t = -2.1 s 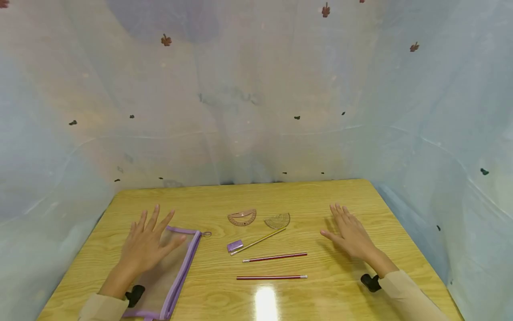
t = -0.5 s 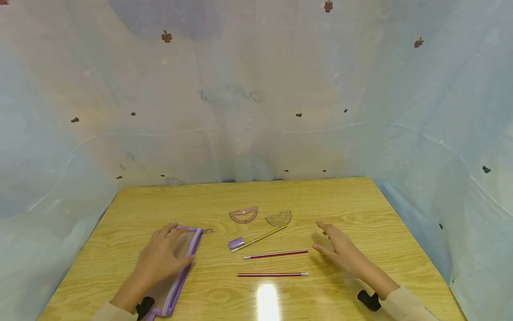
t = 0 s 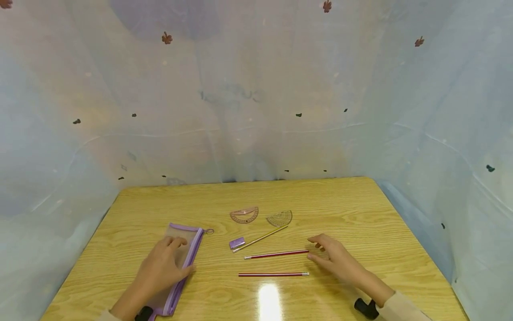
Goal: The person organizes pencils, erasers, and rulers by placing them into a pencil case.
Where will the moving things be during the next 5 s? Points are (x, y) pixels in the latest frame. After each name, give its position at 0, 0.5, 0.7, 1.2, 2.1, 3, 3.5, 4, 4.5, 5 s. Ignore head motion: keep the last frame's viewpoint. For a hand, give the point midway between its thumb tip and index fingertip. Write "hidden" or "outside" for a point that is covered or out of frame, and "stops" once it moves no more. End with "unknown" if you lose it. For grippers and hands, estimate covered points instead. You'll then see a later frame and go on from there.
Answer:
red striped pencil: (274, 275) (274, 275) (274, 275) (274, 275) (274, 276) (271, 273) (265, 270) (257, 268) (250, 267) (238, 263)
left hand: (187, 258) (185, 266) (183, 267) (180, 268) (178, 266) (177, 263) stops
right hand: (305, 249) (299, 265) (297, 270) (293, 276) (294, 279) (291, 276) (286, 277) (278, 276) (270, 274) (259, 270)

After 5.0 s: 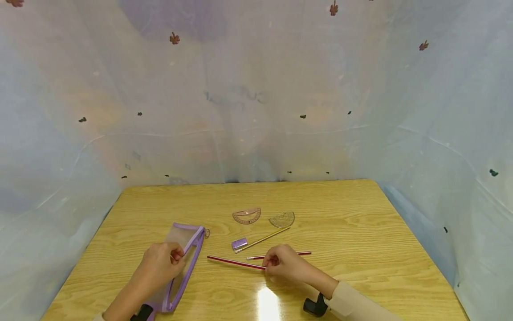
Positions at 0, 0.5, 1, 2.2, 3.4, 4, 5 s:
red striped pencil: (241, 263) (232, 258) (226, 253) (212, 242) (204, 239) (203, 240) (200, 238)
right hand: (262, 271) (253, 266) (245, 260) (226, 251) (215, 248) (213, 249) (207, 249)

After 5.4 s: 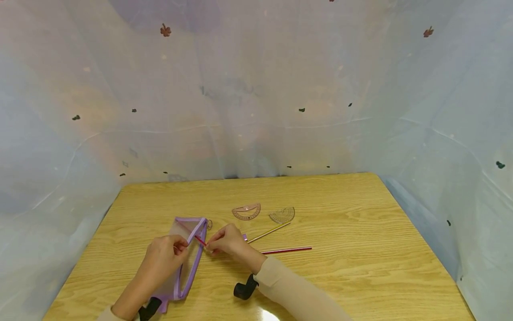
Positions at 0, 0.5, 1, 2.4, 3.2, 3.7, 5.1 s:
red striped pencil: (196, 237) (193, 240) (190, 245) (184, 266) stops
right hand: (203, 248) (199, 251) (193, 257) (187, 262) (195, 256) (205, 250) (238, 235)

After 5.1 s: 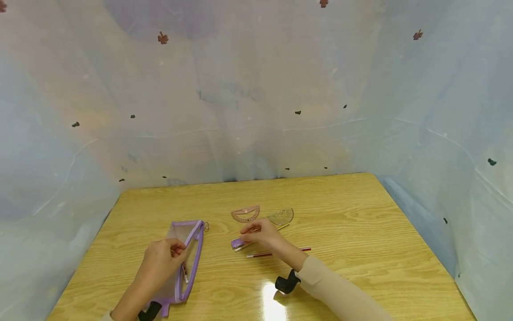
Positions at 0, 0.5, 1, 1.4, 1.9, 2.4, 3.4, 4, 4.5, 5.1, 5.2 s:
right hand: (237, 236) (244, 235) (257, 236) (266, 236) (278, 236) (290, 238) (294, 249) stops

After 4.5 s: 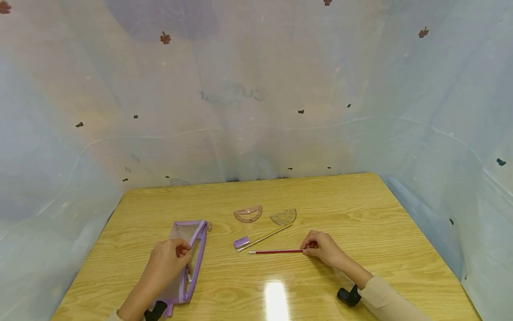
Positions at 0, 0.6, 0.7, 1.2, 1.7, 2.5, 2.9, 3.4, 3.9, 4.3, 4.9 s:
red striped pencil: (281, 251) (280, 253) (279, 253) (274, 251) (266, 246) (256, 242) (251, 239) (245, 239) (237, 238) (230, 239) (223, 238)
right hand: (299, 252) (299, 252) (298, 252) (294, 250) (286, 246) (276, 242) (272, 241) (265, 240) (256, 239) (249, 240) (241, 239)

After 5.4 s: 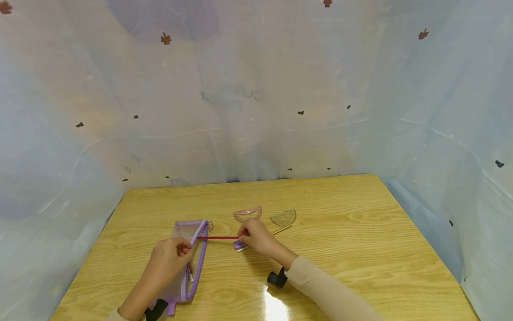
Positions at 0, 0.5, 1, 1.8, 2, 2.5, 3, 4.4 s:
red striped pencil: (218, 237) (214, 238) (211, 236) (209, 234) (208, 234) (207, 233) (204, 233) (198, 241)
right hand: (236, 239) (230, 240) (225, 240) (220, 241) (220, 241) (217, 241) (212, 243) (201, 254)

